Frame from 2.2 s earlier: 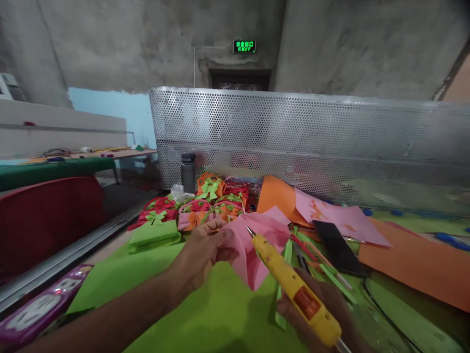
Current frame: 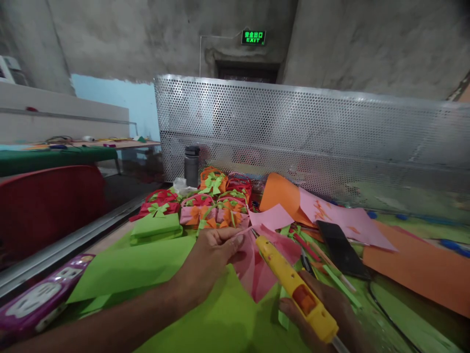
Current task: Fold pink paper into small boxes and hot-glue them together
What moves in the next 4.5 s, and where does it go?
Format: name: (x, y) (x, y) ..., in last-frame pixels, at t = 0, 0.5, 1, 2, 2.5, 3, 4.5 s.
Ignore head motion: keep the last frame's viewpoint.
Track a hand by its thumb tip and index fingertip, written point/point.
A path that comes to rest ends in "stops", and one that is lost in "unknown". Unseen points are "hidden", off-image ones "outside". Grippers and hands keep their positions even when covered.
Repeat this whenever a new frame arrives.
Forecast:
folded pink paper: (258, 264) (256, 264) (255, 263) (267, 270) (277, 276) (272, 268) (285, 260)
yellow hot glue gun: (294, 285) (294, 287) (292, 287) (352, 273) (336, 229) (327, 244) (312, 268)
left hand: (251, 236)/(260, 242) (252, 236)/(260, 241) (250, 235)/(257, 239) (251, 237)/(253, 245) (257, 244)/(254, 253) (258, 242)/(259, 249) (253, 260)/(266, 262)
right hand: (282, 292)/(291, 301) (283, 293)/(290, 302) (281, 292)/(292, 302) (312, 276)/(317, 252) (301, 251)/(297, 247) (307, 256)/(302, 235) (307, 254)/(296, 239)

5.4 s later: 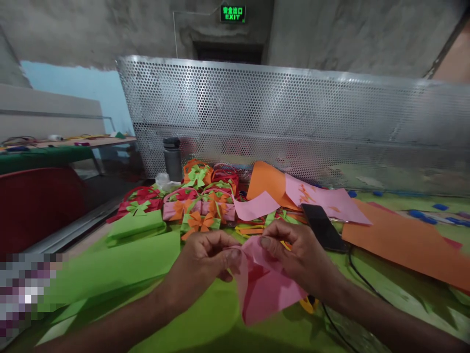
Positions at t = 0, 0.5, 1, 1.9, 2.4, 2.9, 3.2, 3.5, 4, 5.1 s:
folded pink paper: (264, 281) (260, 297) (255, 271) (252, 281) (249, 277) (252, 283) (252, 277) (260, 275) (260, 277) (257, 272)
left hand: (244, 252)/(241, 258) (253, 255)/(242, 271) (244, 238)/(240, 257) (250, 248)/(246, 264) (249, 248)/(252, 255) (259, 258)/(262, 254) (251, 251)/(260, 251) (246, 250)/(250, 255) (244, 253)/(248, 243) (252, 248)/(243, 237)
right hand: (263, 240)/(269, 254) (262, 240)/(268, 255) (270, 240)/(268, 246) (270, 245)/(260, 243) (273, 256)/(261, 243) (272, 265)/(258, 258) (257, 261)/(262, 271) (269, 224)/(264, 229) (264, 228)/(267, 251) (265, 226)/(275, 248)

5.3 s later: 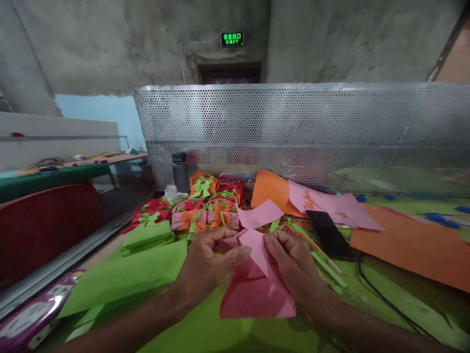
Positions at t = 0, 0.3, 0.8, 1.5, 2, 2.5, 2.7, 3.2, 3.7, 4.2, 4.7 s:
folded pink paper: (256, 278) (258, 274) (259, 272) (251, 276) (244, 268) (248, 276) (249, 269) (251, 278) (253, 297) (259, 314) (253, 283)
left hand: (249, 248)/(243, 248) (253, 245)/(250, 246) (258, 239)/(260, 247) (256, 233)/(255, 246) (249, 224)/(246, 237) (251, 218)/(251, 234) (256, 229)/(253, 218) (251, 251)/(252, 238) (258, 261)/(256, 235) (262, 279)/(267, 237) (260, 245)/(252, 223)
right hand: (265, 235)/(276, 256) (263, 238)/(268, 255) (266, 241)/(263, 251) (261, 243)/(264, 255) (261, 243)/(274, 262) (259, 247)/(269, 260) (259, 242)/(265, 253) (258, 247)/(259, 246) (262, 255)/(262, 259) (268, 257)/(262, 258) (261, 270)/(268, 265)

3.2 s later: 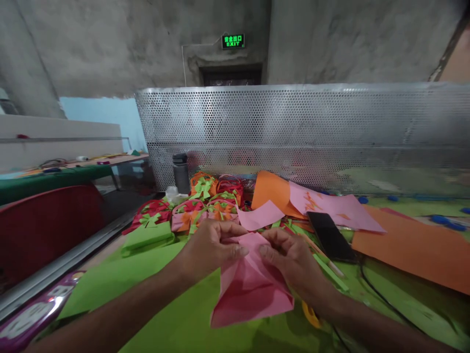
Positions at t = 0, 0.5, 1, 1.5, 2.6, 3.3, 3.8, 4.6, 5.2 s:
folded pink paper: (250, 280) (252, 299) (258, 317) (253, 285) (262, 285) (264, 290) (265, 293) (267, 292) (270, 295)
left hand: (250, 252)/(252, 239) (258, 263)/(256, 236) (261, 281)/(267, 239) (259, 247)/(252, 225) (265, 250)/(270, 235) (268, 257)/(277, 240) (269, 260)/(284, 245) (270, 259)/(281, 242) (272, 257)/(279, 234)
right hand: (257, 248)/(259, 247) (261, 257)/(261, 261) (268, 259)/(262, 260) (261, 272)/(267, 267) (271, 263)/(265, 266) (281, 261)/(279, 275) (277, 264)/(277, 278) (269, 266)/(273, 277) (269, 256)/(266, 253)

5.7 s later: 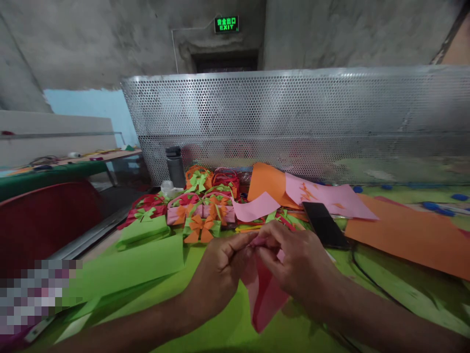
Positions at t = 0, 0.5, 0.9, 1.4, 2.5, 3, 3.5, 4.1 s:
folded pink paper: (263, 283) (263, 291) (266, 300) (271, 307) (273, 311) (269, 308) (266, 298) (260, 286)
left hand: (261, 247)/(273, 233) (258, 248)/(259, 222) (260, 250)/(265, 221) (264, 257)/(266, 223) (265, 258)/(269, 224) (271, 257)/(275, 240) (263, 258)/(256, 269) (257, 254)/(257, 263)
right hand: (264, 245)/(260, 243) (260, 248)/(255, 251) (260, 250)/(265, 255) (263, 250)/(268, 255) (268, 252)/(271, 258) (265, 249)/(269, 255) (263, 251)/(264, 254) (266, 249)/(255, 226)

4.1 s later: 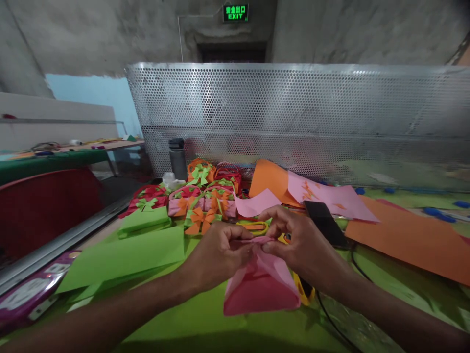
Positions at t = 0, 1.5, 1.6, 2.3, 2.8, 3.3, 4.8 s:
folded pink paper: (261, 279) (250, 254) (250, 254) (262, 265) (254, 231) (248, 222) (247, 219)
left hand: (259, 249)/(259, 257) (245, 225)/(249, 229) (244, 226)/(249, 230) (255, 238)/(255, 249) (250, 246)/(258, 245) (249, 255)/(253, 250) (246, 246)/(252, 243)
right hand: (267, 244)/(258, 221) (262, 243)/(255, 240) (262, 239)/(255, 238) (261, 231)/(266, 243) (265, 235)/(261, 236) (268, 235)/(261, 243) (269, 231)/(260, 233)

